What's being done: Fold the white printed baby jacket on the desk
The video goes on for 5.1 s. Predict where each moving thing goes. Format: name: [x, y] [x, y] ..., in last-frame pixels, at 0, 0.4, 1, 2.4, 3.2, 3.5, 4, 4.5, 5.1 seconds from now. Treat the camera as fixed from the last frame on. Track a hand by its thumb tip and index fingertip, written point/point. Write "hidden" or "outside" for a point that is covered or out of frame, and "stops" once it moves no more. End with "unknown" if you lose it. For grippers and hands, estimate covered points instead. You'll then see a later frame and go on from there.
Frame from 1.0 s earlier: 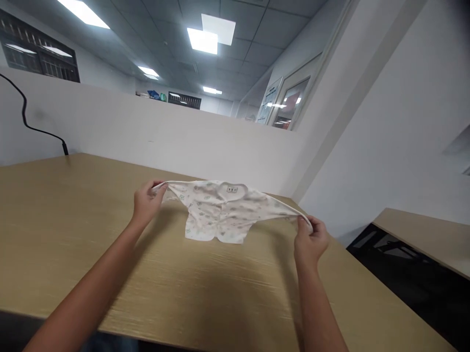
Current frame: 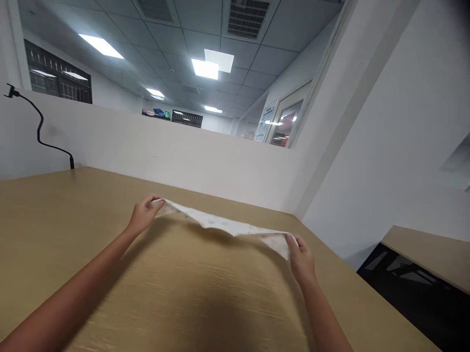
white printed baby jacket: [222, 225] [211, 274] [210, 275] [213, 274] [212, 271] [213, 291] [213, 294] [219, 250] [212, 260]
left hand: [163, 202]/[162, 202] [157, 226]/[147, 239] [159, 252]/[156, 250] [191, 246]/[196, 241] [192, 235]/[195, 231] [187, 247]/[184, 259] [193, 284]/[192, 268] [188, 244]/[194, 243] [196, 267]/[190, 265]
right hand: [287, 234]/[284, 237] [295, 265]/[282, 263] [282, 290]/[287, 290] [243, 249]/[243, 246] [240, 251]/[243, 245] [252, 259]/[248, 258] [235, 269]/[232, 265] [244, 255]/[242, 255] [230, 276]/[233, 277]

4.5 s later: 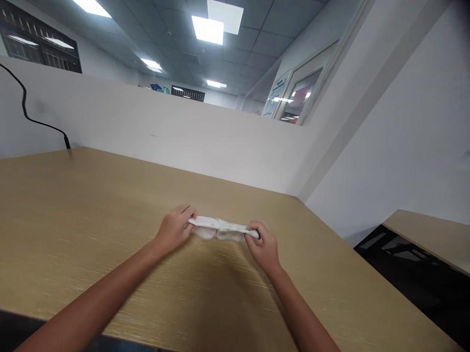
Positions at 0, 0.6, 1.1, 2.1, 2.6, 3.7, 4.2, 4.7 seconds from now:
white printed baby jacket: [221, 229] [214, 238] stops
left hand: [190, 224]/[196, 222] [198, 245]/[192, 243] [203, 235]/[197, 242] [203, 233]/[205, 220] [208, 240]/[210, 220] unknown
right hand: [248, 235]/[245, 234] [233, 253]/[235, 254] [231, 246]/[237, 255] [234, 239]/[235, 222] [231, 238]/[234, 224] unknown

